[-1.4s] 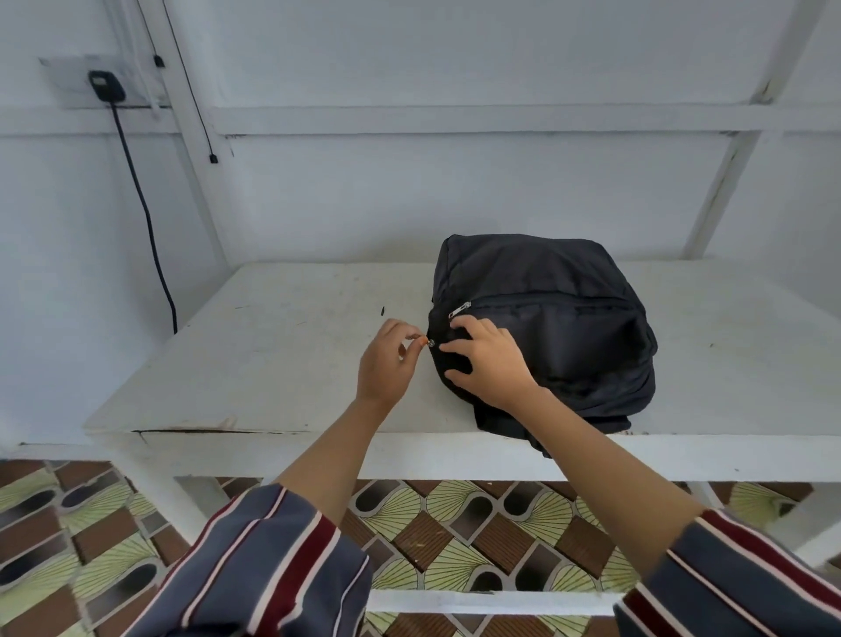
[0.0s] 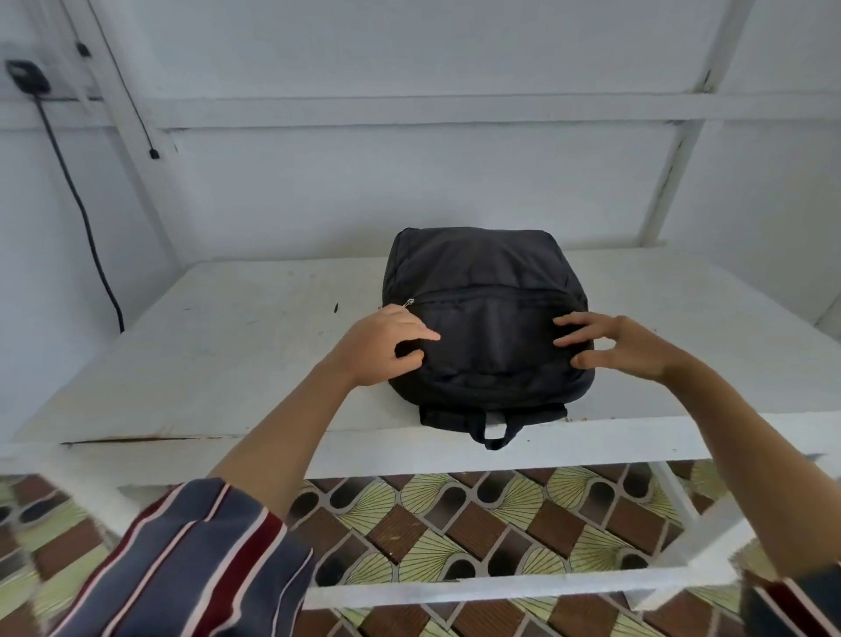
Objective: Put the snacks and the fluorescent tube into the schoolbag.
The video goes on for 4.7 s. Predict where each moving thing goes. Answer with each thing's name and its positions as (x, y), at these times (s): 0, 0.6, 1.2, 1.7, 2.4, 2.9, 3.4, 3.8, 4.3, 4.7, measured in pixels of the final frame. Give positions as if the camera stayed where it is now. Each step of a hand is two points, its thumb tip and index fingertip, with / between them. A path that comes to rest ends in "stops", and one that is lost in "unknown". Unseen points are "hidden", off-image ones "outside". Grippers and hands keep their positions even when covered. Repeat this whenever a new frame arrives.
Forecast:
black backpack: (488, 324) (499, 328) (494, 319) (495, 330) (498, 300) (491, 174) (479, 168) (479, 167) (481, 170) (472, 181)
left hand: (419, 345)/(435, 334) (403, 321)/(409, 330) (426, 360)/(419, 345) (430, 388)/(425, 361) (409, 323)/(421, 319) (432, 92)/(441, 82) (421, 63)/(418, 70) (417, 161)/(406, 154) (418, 143)/(419, 158) (417, 164)/(398, 156)
right hand: (572, 363)/(553, 349) (596, 331)/(593, 326) (565, 324)/(558, 320) (570, 406)/(561, 361) (583, 319)/(569, 316) (579, 101)/(564, 79) (544, 61)/(540, 51) (535, 163)/(558, 142) (549, 162)/(548, 157) (535, 171)/(550, 157)

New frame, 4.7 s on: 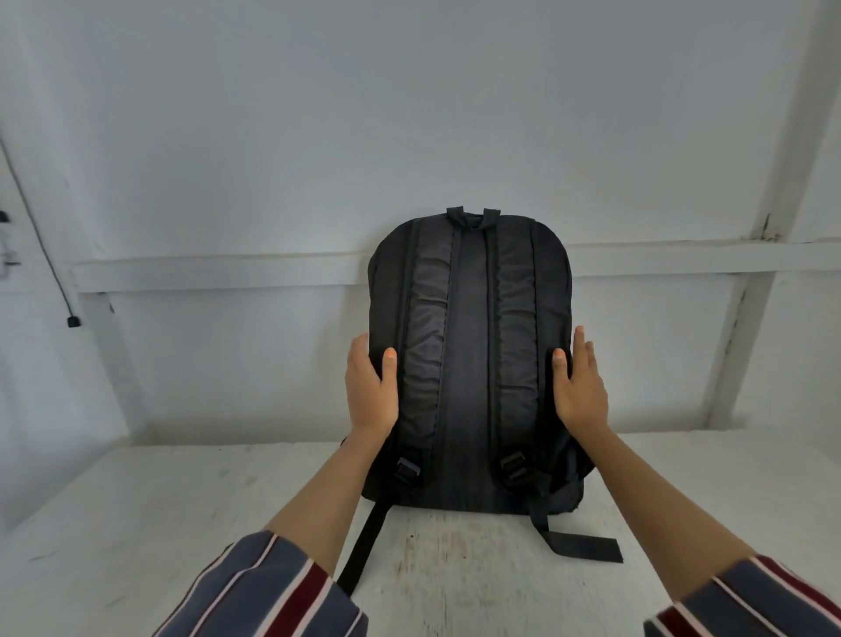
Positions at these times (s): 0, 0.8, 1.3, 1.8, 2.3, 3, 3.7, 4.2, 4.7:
left hand: (390, 346)/(369, 331) (455, 513)/(446, 443) (448, 513)/(445, 430) (426, 478)/(439, 417) (414, 475)/(376, 454) (386, 295)/(371, 303) (402, 287)/(403, 285) (390, 251)/(398, 269) (457, 323)/(434, 276)
right hand: (559, 350)/(577, 327) (491, 498)/(505, 421) (492, 515)/(504, 422) (501, 468)/(504, 406) (525, 476)/(560, 461) (552, 299)/(580, 299) (544, 283)/(538, 287) (557, 256)/(554, 258) (496, 324)/(518, 282)

